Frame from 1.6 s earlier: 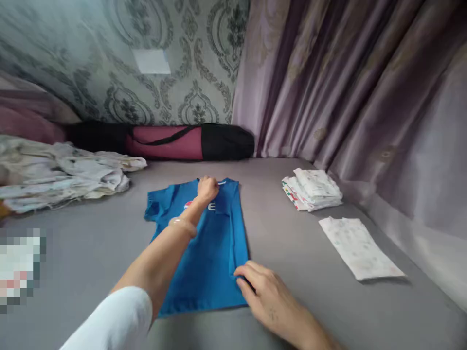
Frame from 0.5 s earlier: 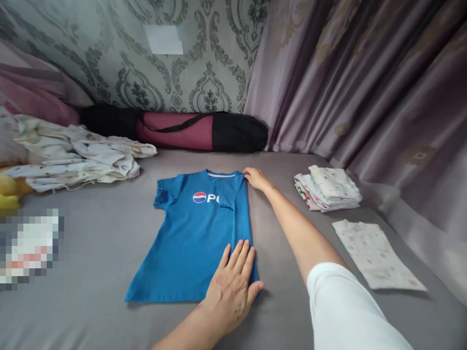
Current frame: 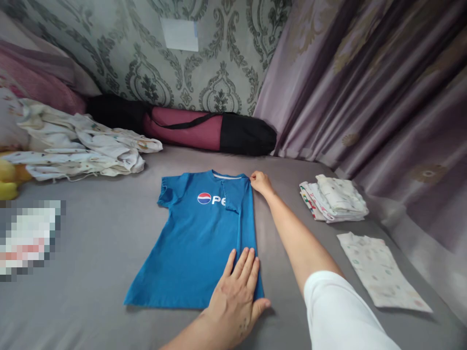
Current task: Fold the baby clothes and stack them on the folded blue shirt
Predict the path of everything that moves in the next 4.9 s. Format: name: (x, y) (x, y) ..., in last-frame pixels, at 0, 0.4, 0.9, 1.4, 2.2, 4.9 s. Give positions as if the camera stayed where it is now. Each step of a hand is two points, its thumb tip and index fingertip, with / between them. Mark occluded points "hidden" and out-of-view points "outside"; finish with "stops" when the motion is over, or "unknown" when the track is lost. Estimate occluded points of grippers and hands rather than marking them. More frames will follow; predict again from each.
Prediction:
left hand: (270, 304)/(263, 262) (262, 292)/(256, 254) (250, 276)/(245, 247) (239, 264)/(235, 239) (235, 269)/(237, 250) unknown
right hand: (254, 178)/(251, 178) (236, 188)/(243, 178) (222, 191)/(228, 179) (217, 190)/(222, 179) (235, 181)/(241, 175) (107, 316)/(137, 290)

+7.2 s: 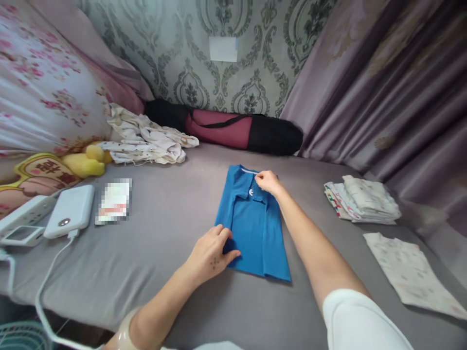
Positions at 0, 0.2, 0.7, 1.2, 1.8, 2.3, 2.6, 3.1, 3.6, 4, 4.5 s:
left hand: (237, 251)/(232, 243) (227, 246)/(231, 242) (224, 239)/(231, 235) (230, 235)/(233, 239) (244, 271)/(238, 231) (236, 246)/(236, 229) (233, 242)/(233, 227) (229, 239)/(231, 225) (235, 241)/(230, 233) (233, 245)/(230, 245) (240, 235)/(237, 215)

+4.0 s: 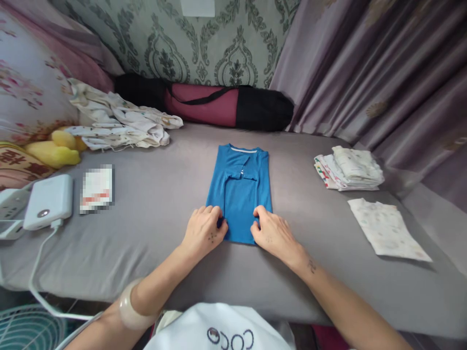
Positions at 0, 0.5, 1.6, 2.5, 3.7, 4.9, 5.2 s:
blue Pepsi T-shirt: (242, 192) (242, 193) (242, 192) (242, 179) stops
left hand: (224, 220)/(221, 221) (229, 211)/(226, 193) (210, 230)/(217, 231) (221, 178)/(219, 170) (193, 175)/(195, 176) (228, 194)/(225, 181) (231, 204)/(224, 180)
right hand: (258, 223)/(254, 217) (252, 211)/(255, 193) (275, 237)/(266, 241) (267, 190)/(267, 178) (214, 202)/(206, 192) (251, 195)/(258, 180) (256, 195)/(261, 181)

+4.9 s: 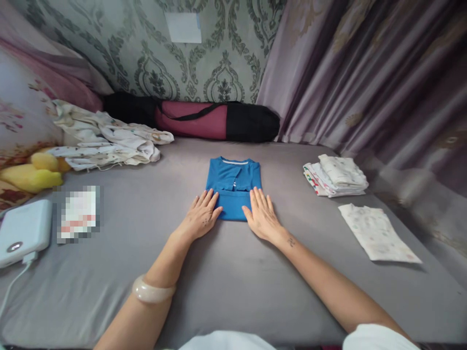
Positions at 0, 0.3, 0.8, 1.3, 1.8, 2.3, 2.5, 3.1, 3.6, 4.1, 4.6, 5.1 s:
blue Pepsi T-shirt: (234, 191) (234, 191) (234, 191) (234, 189) (235, 190) (238, 224) (239, 222) (237, 203) stops
left hand: (221, 208)/(218, 194) (225, 218)/(217, 194) (205, 217)/(221, 209) (212, 206)/(218, 203) (203, 208)/(217, 205) (198, 243)/(210, 242) (201, 238)/(206, 237) (211, 183)/(214, 181) (211, 186)/(209, 189) (200, 182)/(201, 176) (183, 193)/(186, 189) (204, 193)/(210, 184)
right hand: (244, 207)/(250, 191) (249, 207)/(253, 193) (260, 220)/(250, 215) (257, 219)/(249, 207) (271, 216)/(256, 209) (292, 257)/(267, 250) (288, 253)/(269, 249) (264, 190)/(261, 194) (262, 191)/(263, 195) (246, 187)/(246, 176) (217, 198)/(220, 185) (211, 197)/(211, 184)

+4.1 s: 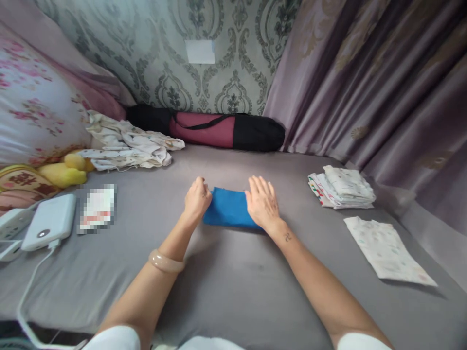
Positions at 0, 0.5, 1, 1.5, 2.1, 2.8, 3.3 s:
left hand: (206, 186)/(206, 181) (189, 196)/(192, 192) (208, 197)/(214, 189) (232, 201)/(230, 192) (229, 197)/(224, 187) (226, 200)/(222, 188) (215, 197)/(208, 191)
right hand: (248, 193)/(249, 183) (220, 202)/(224, 190) (215, 201)/(216, 189) (238, 205)/(240, 193) (259, 202)/(263, 188) (236, 213)/(237, 197) (242, 214)/(248, 200)

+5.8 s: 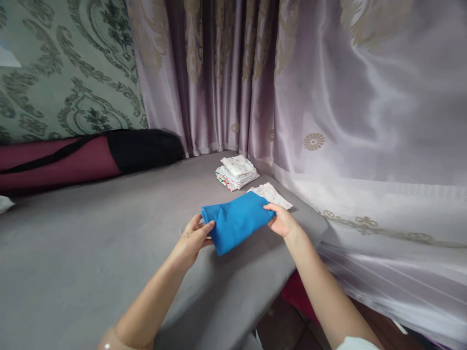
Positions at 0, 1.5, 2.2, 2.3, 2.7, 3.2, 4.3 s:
blue Pepsi T-shirt: (238, 221) (271, 199) (271, 199) (271, 199) (271, 199) (271, 199) hidden
left hand: (219, 221)/(215, 216) (210, 233)/(201, 219) (210, 232)/(203, 219) (211, 232)/(203, 219) (213, 230)/(203, 217) (169, 224)/(179, 218) outside
right hand: (262, 208)/(261, 202) (269, 187)/(272, 181) (246, 199)/(247, 190) (247, 199)/(248, 189) (225, 199)/(226, 191) (187, 205)/(188, 197) (186, 210)/(187, 199)

